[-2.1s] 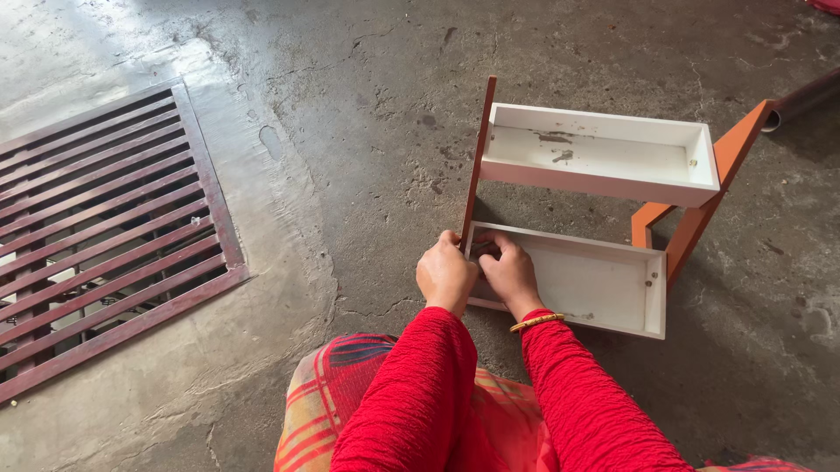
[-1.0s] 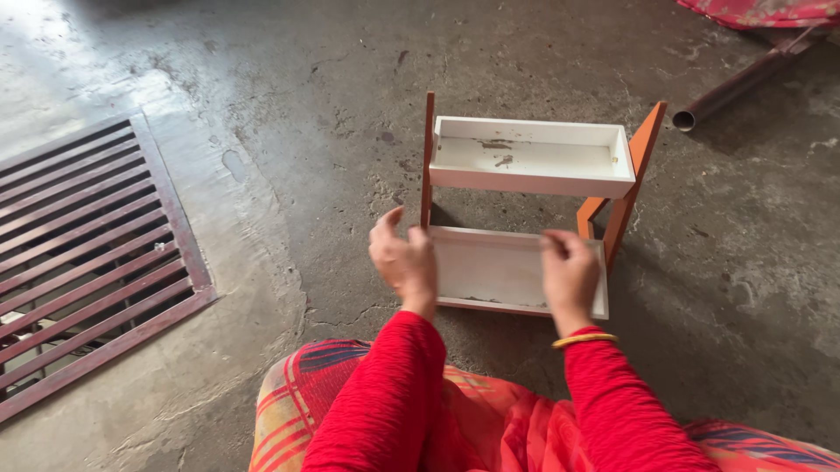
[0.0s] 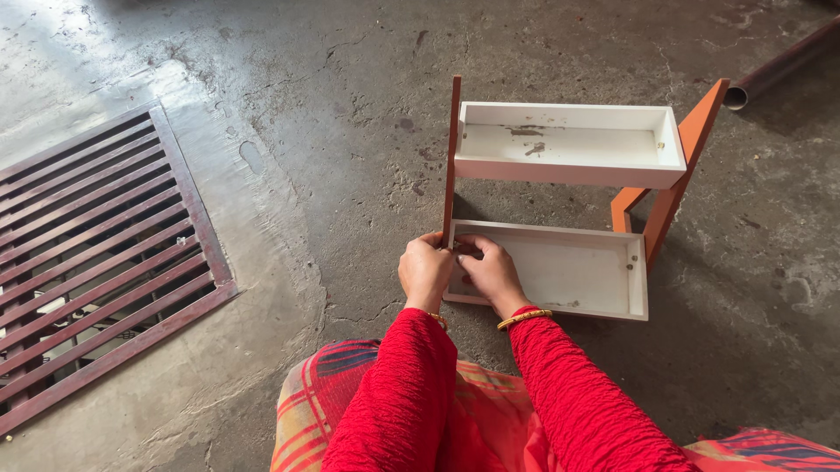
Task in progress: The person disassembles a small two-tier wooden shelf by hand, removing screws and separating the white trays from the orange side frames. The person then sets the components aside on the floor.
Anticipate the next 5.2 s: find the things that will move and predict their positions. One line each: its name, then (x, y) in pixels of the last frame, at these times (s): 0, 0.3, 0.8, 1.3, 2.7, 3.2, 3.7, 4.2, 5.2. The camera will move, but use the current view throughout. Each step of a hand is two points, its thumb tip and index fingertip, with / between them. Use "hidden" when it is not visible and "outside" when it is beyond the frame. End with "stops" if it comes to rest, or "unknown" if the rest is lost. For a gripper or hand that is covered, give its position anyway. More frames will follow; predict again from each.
left hand: (449, 250)/(442, 235) (447, 249)/(442, 234) (445, 249)/(440, 233) (447, 251)/(441, 235) (437, 236)/(440, 232) stops
right hand: (461, 255)/(458, 241) (466, 255)/(460, 239) (467, 260)/(458, 245) (466, 256)/(458, 238) (458, 236)/(457, 240) stops

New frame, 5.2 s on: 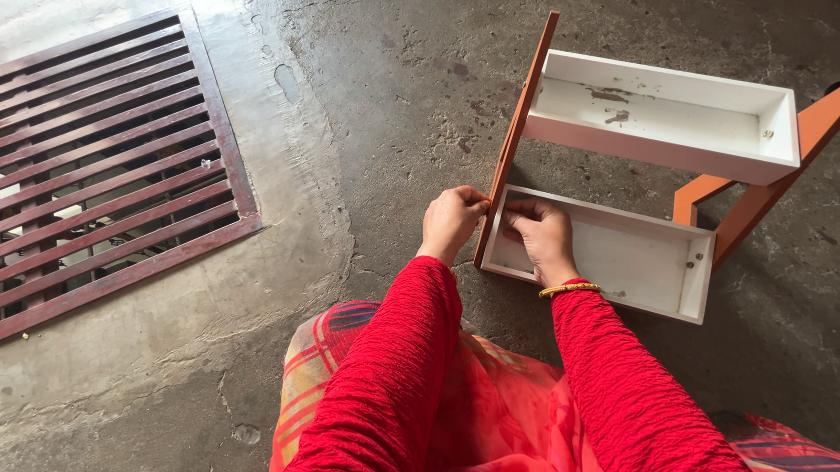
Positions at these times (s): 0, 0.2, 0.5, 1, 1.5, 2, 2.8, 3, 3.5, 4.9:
two-tier wooden shelf with white trays and orange frames: (634, 181) (634, 181) (633, 180) (634, 182) (636, 182) (636, 182) (642, 181) (641, 182) (690, 174) (688, 176)
small metal screw: hidden hidden hidden hidden hidden hidden hidden (497, 205) (546, 210) (507, 237)
left hand: (487, 203)/(485, 203) (488, 204)/(485, 202) (486, 204)/(484, 201) (487, 202)/(486, 203) (486, 200)/(483, 198) (489, 204)/(493, 196) (495, 201)/(489, 202) (494, 198)/(491, 194) (538, 215)/(533, 210) (505, 235)/(489, 225)
right hand: (508, 209)/(505, 206) (511, 207)/(506, 205) (508, 209)/(504, 205) (513, 213)/(514, 207) (515, 216)/(509, 206) (514, 223)/(509, 209) (521, 217)/(518, 230) (498, 233)/(512, 235) (545, 230)/(565, 243) (602, 223)/(591, 224)

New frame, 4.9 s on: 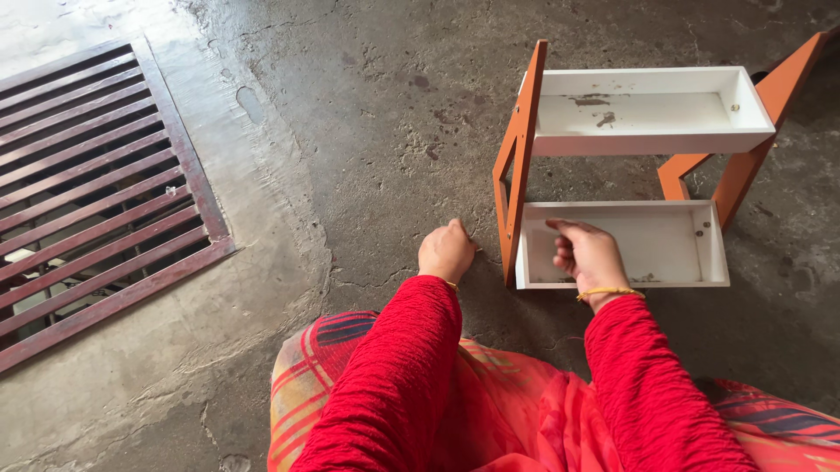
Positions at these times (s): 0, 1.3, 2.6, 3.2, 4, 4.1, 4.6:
two-tier wooden shelf with white trays and orange frames: (634, 174) (634, 174) (621, 183) stops
left hand: (473, 243)/(457, 234) (469, 244)/(490, 233) (510, 241)/(496, 235) (506, 238)/(497, 221) (485, 224)/(488, 216) stops
right hand: (561, 224)/(551, 227) (532, 236)/(524, 230) (520, 241)/(513, 232) (521, 235)/(511, 221) (513, 243)/(512, 232) (514, 245)/(511, 234) (522, 223)/(520, 222)

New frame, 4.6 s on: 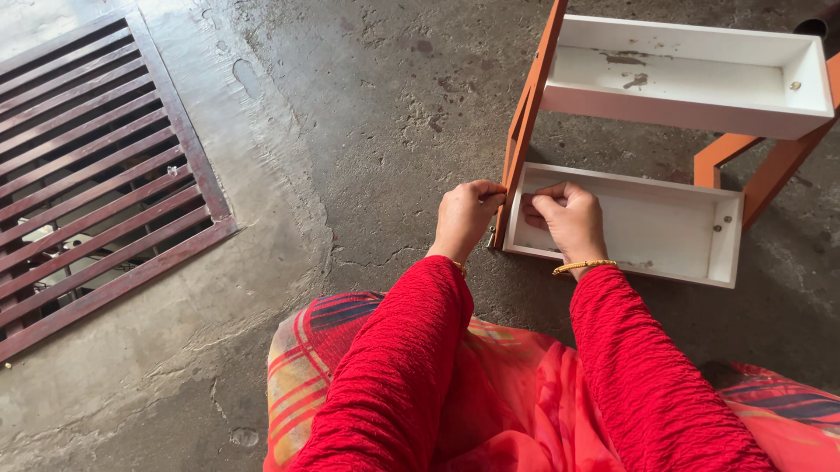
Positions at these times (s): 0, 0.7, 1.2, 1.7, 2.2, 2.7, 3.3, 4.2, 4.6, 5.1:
two-tier wooden shelf with white trays and orange frames: (656, 148) (651, 149) (648, 147) (653, 150) (653, 150) (653, 150) (645, 150) (595, 147) (583, 144) (571, 138)
small metal screw: hidden (497, 198) (486, 205) (476, 211) (468, 217) (471, 219) hidden hidden (506, 242) (506, 242)
left hand: (503, 196)/(501, 190) (500, 195)/(498, 191) (494, 187)/(490, 189) (470, 186)/(468, 201) (464, 219)/(461, 214) (471, 221)/(460, 215) (505, 225)/(498, 216) (507, 173)/(488, 155) (643, 245)/(641, 240) (633, 231)/(627, 227)
right hand: (539, 196)/(536, 195) (539, 193)/(538, 192) (533, 196)/(534, 196) (529, 207)/(535, 206) (483, 230)/(483, 228) (481, 231)/(484, 235) (724, 197)/(762, 197) (682, 244)/(675, 240) (663, 248)/(655, 245) (649, 240)/(643, 240)

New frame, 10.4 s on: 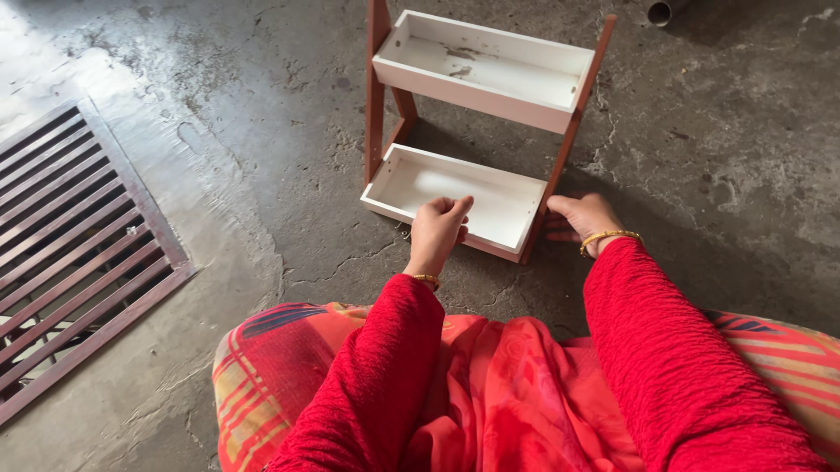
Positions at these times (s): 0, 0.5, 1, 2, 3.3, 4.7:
left hand: (470, 197)/(466, 212) (486, 211)/(482, 228) (489, 212)/(483, 229) (429, 258)/(423, 267) (518, 205)/(521, 205) (522, 194)/(517, 198)
right hand: (550, 204)/(547, 206) (556, 206)/(555, 205) (549, 205)/(551, 201) (436, 254)/(430, 256) (556, 216)/(558, 218) (548, 215)/(546, 215)

